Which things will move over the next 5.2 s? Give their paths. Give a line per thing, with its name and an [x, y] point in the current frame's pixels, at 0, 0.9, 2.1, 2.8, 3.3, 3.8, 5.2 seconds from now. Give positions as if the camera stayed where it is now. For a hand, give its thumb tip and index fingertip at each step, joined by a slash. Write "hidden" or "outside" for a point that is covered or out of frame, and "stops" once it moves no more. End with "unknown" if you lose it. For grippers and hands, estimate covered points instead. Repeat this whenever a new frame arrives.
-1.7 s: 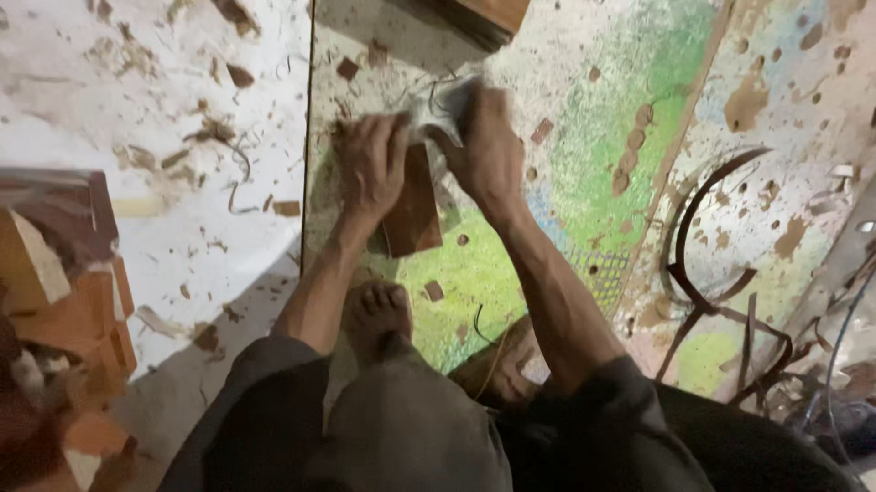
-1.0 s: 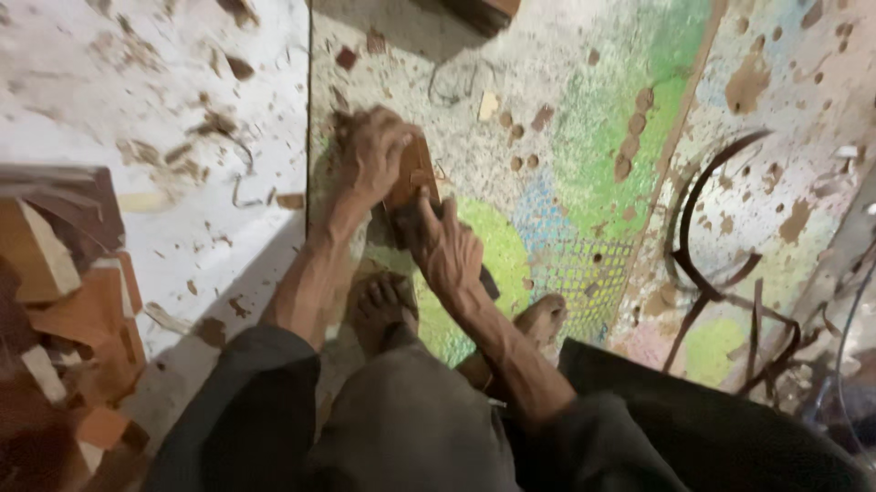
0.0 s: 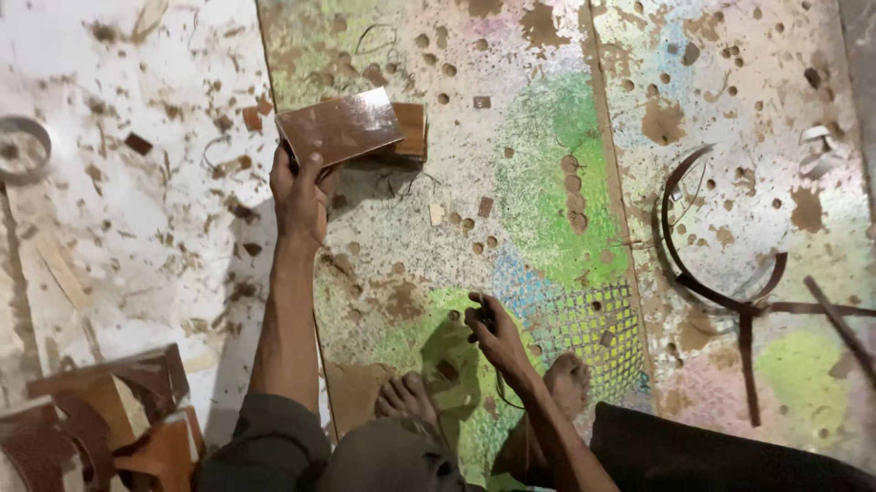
black slotted metal blade: [482, 320] [467, 299] [364, 192] [493, 207] [426, 204] [482, 190] [483, 359]
glossy dark brown board: [341, 127] [383, 125] [367, 115] [336, 145] stops
stack of brown boards: [390, 138] [390, 138] [383, 121] [370, 130] stops
golden wood-grain board: hidden hidden hidden hidden hidden outside [166, 228]
left hand: [320, 149]/[305, 120] [482, 238]/[478, 199] [390, 87]/[357, 95] [208, 192]/[146, 174] [28, 477]/outside [340, 387]/[311, 354] [419, 313]/[411, 293]
right hand: [469, 316]/[470, 297] [458, 299]/[458, 294] [401, 140]/[360, 133] [507, 167]/[478, 164] [418, 159]/[420, 132] [485, 139]/[491, 112] [493, 391]/[486, 364]

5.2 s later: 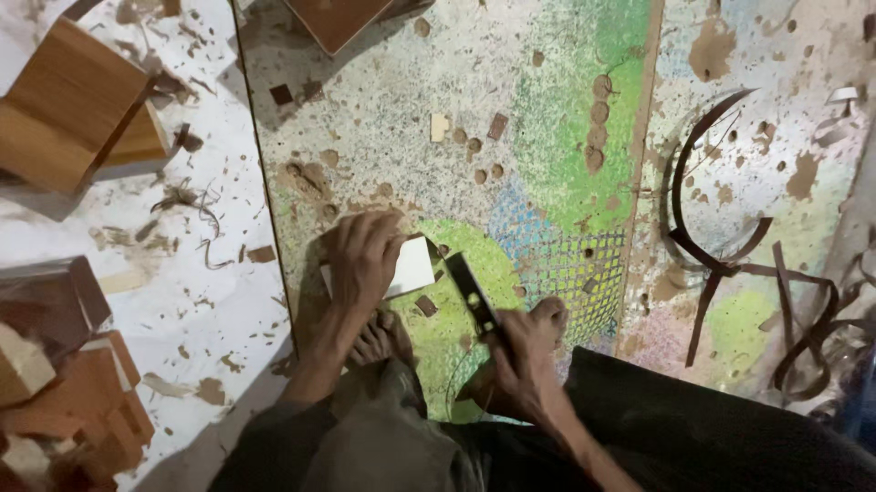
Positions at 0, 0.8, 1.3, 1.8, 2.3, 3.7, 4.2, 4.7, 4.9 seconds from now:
black slotted metal blade: [478, 305] [442, 249] [543, 255] [437, 239] [393, 222] [501, 253] [481, 172] [457, 75] [514, 123]
white laminated board: [383, 269] [382, 284] [391, 271] [383, 267] [377, 277] [338, 113] [351, 133] [364, 153] [367, 154]
left hand: [409, 244]/[401, 221] [409, 255]/[404, 254] [408, 263]/[415, 236] [394, 238]/[384, 233] [405, 246]/[391, 234] [377, 187]/[373, 144] unknown
right hand: [486, 338]/[481, 309] [459, 252]/[464, 259] [563, 265]/[563, 263] [473, 262]/[466, 256] [430, 217]/[428, 213] [486, 261]/[495, 242] [527, 231]/[528, 221] [492, 109]/[491, 101] [476, 157]/[475, 143]

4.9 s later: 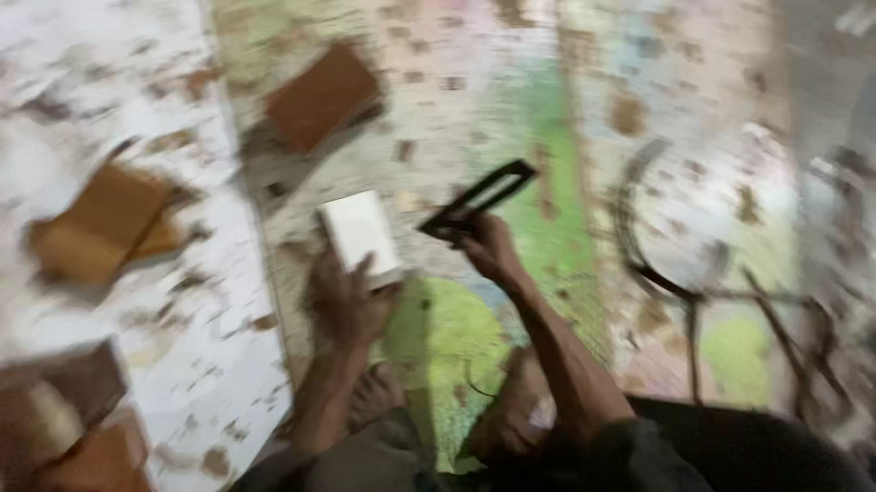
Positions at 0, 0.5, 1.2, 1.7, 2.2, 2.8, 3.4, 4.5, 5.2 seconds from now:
black slotted metal blade: [478, 200] [404, 156] [445, 210] [443, 292] [437, 271] [433, 299] [429, 263] [447, 323] [400, 196]
white laminated board: [361, 238] [367, 249] [366, 240] [379, 274] [385, 287] [336, 299] [334, 307] [364, 294] [361, 288]
left hand: [394, 289]/[369, 260] [410, 289]/[371, 261] [377, 273]/[377, 268] [383, 228]/[377, 214] [378, 248]/[384, 231] [355, 257]/[350, 255] [359, 272]/[358, 254] [354, 243]/[357, 234] [375, 272]/[298, 240]
right hand: [451, 230]/[449, 218] [387, 203]/[389, 197] [478, 251]/[467, 240] [401, 293]/[425, 251] [387, 265]/[403, 235] [379, 311]/[390, 279] [367, 283]/[366, 249] [397, 321]/[411, 292] [376, 217]/[392, 188]

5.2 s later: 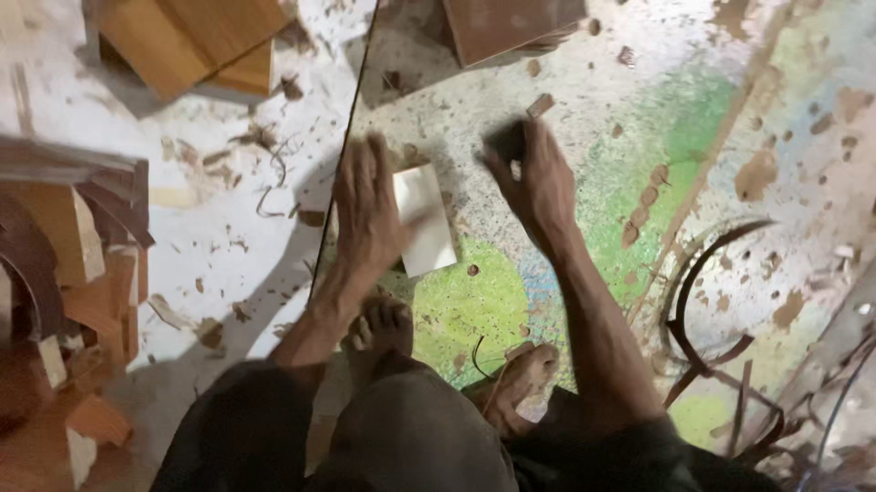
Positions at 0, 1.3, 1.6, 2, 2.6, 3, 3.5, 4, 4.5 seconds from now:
black slotted metal blade: [512, 145] [545, 150] [527, 191] [524, 212] [519, 263] [463, 291] [470, 279] [511, 225] [503, 262]
white laminated board: [422, 220] [455, 194] [454, 197] [457, 195] [445, 220] [420, 224] [420, 244] [425, 256] [412, 257]
left hand: [436, 208]/[377, 137] [448, 255]/[453, 178] [437, 255]/[444, 190] [461, 237]/[455, 196] [473, 179]/[488, 183] [423, 133]/[399, 88] [431, 192]/[441, 183] [433, 216]/[428, 212] [414, 200]/[407, 194]
right hand: [475, 154]/[507, 131] [501, 178]/[509, 173] [481, 212]/[487, 197] [501, 254]/[507, 243] [497, 262]/[533, 235] [437, 281]/[485, 254] [423, 241]/[450, 228] [443, 222]/[445, 188] [435, 246]/[451, 220]

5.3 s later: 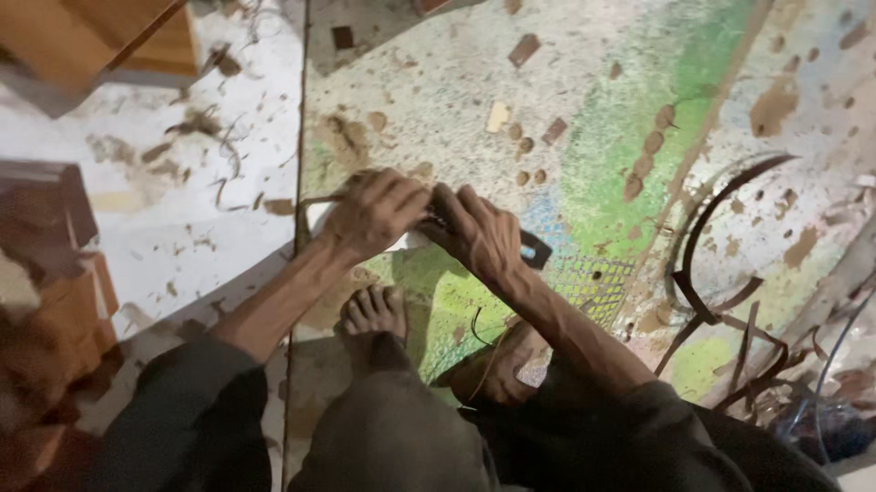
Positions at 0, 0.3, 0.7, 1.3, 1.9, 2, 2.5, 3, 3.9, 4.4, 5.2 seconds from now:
black slotted metal blade: [493, 235] [498, 174] [484, 277] [478, 195] [450, 234] [449, 174] [499, 268] [499, 275] [501, 275] [503, 279] [494, 268]
white laminated board: [372, 225] [370, 224] [390, 230] [408, 226] [393, 211] [395, 220] [463, 213] [439, 217] [474, 280] [487, 283] outside
left hand: [421, 211]/[426, 189] [433, 214]/[426, 202] [375, 184]/[370, 167] [395, 166]/[399, 152] [333, 184]/[319, 158] [336, 185]/[316, 159] [426, 232]/[433, 132] [365, 193]/[358, 154] [433, 256]/[438, 215] [396, 240]/[363, 207] outside
right hand: [426, 220]/[439, 181] [437, 216]/[425, 187] [423, 268]/[443, 240] [402, 190]/[417, 153] [397, 206]/[403, 176] [390, 148]/[405, 129] [521, 221]/[499, 204] [485, 251]/[497, 223] [463, 266]/[472, 232] [510, 257]/[508, 223] [470, 248]/[468, 238]

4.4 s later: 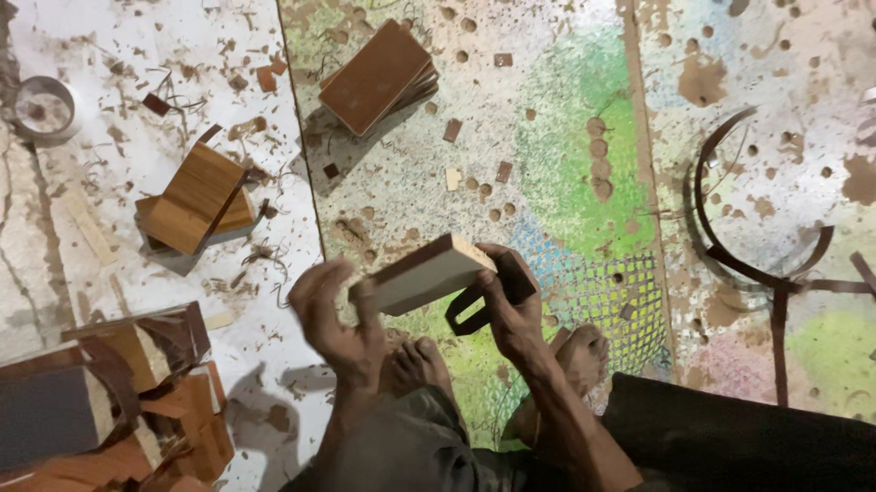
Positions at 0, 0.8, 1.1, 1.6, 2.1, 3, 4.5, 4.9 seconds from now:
black slotted metal blade: [489, 295] [487, 293] [503, 291] [502, 365] [506, 339] [489, 278] [424, 263] [583, 250]
white laminated board: [424, 276] [363, 73] [349, 99] stops
golden wood-grain board: [193, 198] [193, 198] [193, 198] [289, 221] [414, 316] [411, 317] [404, 297] [409, 295]
left hand: [374, 278]/[347, 263] [390, 108]/[324, 32] [240, 102]/[197, 62] [337, 237]/[284, 174] [449, 295]/[455, 274] [467, 319]/[460, 289] [420, 281]/[416, 282] [468, 316]/[459, 265]
right hand: [484, 274]/[477, 250] [461, 283]/[457, 275] [487, 280]/[483, 278] [473, 319]/[469, 305] [527, 378]/[515, 345] [496, 263]/[500, 265] [450, 272]/[444, 271] [586, 254]/[589, 251]

